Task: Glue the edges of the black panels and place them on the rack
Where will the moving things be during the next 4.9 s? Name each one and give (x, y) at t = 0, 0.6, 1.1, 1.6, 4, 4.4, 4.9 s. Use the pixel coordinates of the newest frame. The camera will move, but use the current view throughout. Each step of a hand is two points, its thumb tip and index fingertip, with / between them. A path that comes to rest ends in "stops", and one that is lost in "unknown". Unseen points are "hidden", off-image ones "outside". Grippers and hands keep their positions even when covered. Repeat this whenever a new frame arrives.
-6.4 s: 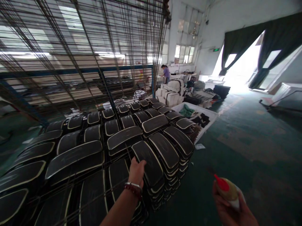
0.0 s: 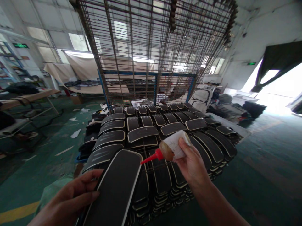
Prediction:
glue bottle with red nozzle: (173, 147) (163, 161) (159, 176) (165, 168) (144, 187) (150, 168) (118, 208)
curved black panel: (115, 190) (112, 192) (107, 192) (105, 185) hidden (67, 191) (115, 168)
left hand: (100, 193)/(103, 175) (106, 179)/(107, 166) (103, 171)/(104, 160) (87, 175)/(85, 168) unknown
right hand: (180, 138)/(178, 139) (172, 152)/(171, 149) (169, 167)/(166, 153) (176, 161)/(172, 148) (155, 178)/(154, 164) (156, 160)/(152, 158) (131, 186)/(124, 181)

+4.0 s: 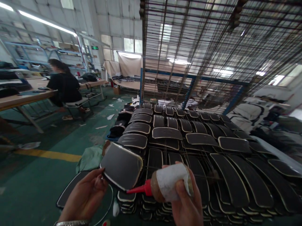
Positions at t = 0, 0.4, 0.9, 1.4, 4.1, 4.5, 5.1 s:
glue bottle with red nozzle: (168, 183) (174, 169) (141, 188) (165, 185) (192, 159) (188, 166) (180, 178)
curved black panel: hidden (108, 156) (141, 154) (141, 166) (130, 193) (128, 195) (125, 197)
right hand: (181, 180)/(180, 166) (182, 163)/(177, 161) (156, 176)/(148, 169) (173, 168)/(162, 164) (202, 153)/(199, 153) (198, 158)/(197, 159) (191, 171)/(189, 161)

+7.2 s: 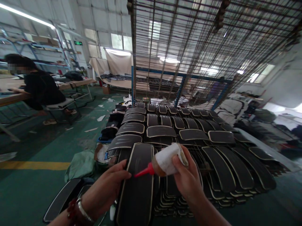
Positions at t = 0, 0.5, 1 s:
glue bottle with red nozzle: (167, 161) (175, 169) outside
curved black panel: (138, 184) (142, 176) (163, 164)
left hand: (136, 175)/(141, 162) (139, 172)/(140, 160) (161, 163)/(158, 153)
right hand: (174, 156)/(175, 147) (184, 162)/(181, 152) outside

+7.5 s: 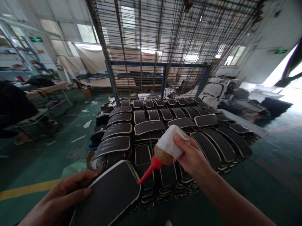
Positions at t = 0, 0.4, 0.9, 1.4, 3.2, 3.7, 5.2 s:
glue bottle with red nozzle: (168, 146) (169, 143) (169, 142) (164, 153) (157, 162) (146, 181) (149, 177)
curved black panel: (109, 196) (112, 187) (117, 188) (113, 197) (97, 185) (92, 187) (115, 172)
left hand: (95, 189)/(96, 177) (103, 189)/(101, 179) (111, 188)/(109, 174) (111, 183)/(109, 171) (76, 190)/(83, 178) (71, 196)/(77, 182) (81, 198)/(86, 183)
right hand: (176, 136)/(172, 133) (177, 134)/(174, 135) (175, 134)/(174, 136) (171, 144)/(170, 139) (169, 156)/(166, 143) (156, 173)/(155, 158) (153, 156)/(142, 156)

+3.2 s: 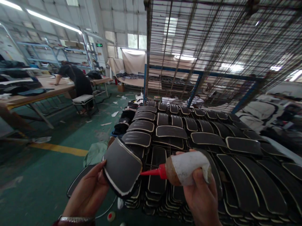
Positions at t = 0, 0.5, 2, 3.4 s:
glue bottle with red nozzle: (184, 169) (168, 182) (174, 180) (203, 148)
curved black panel: (122, 167) (118, 167) (141, 161) (134, 177)
left hand: (109, 164)/(114, 156) (104, 167)/(109, 158) (112, 172)/(116, 161) (119, 186)/(132, 156)
right hand: (200, 168)/(196, 154) (182, 179)/(179, 164) (183, 161)/(168, 157) (218, 143)/(213, 137)

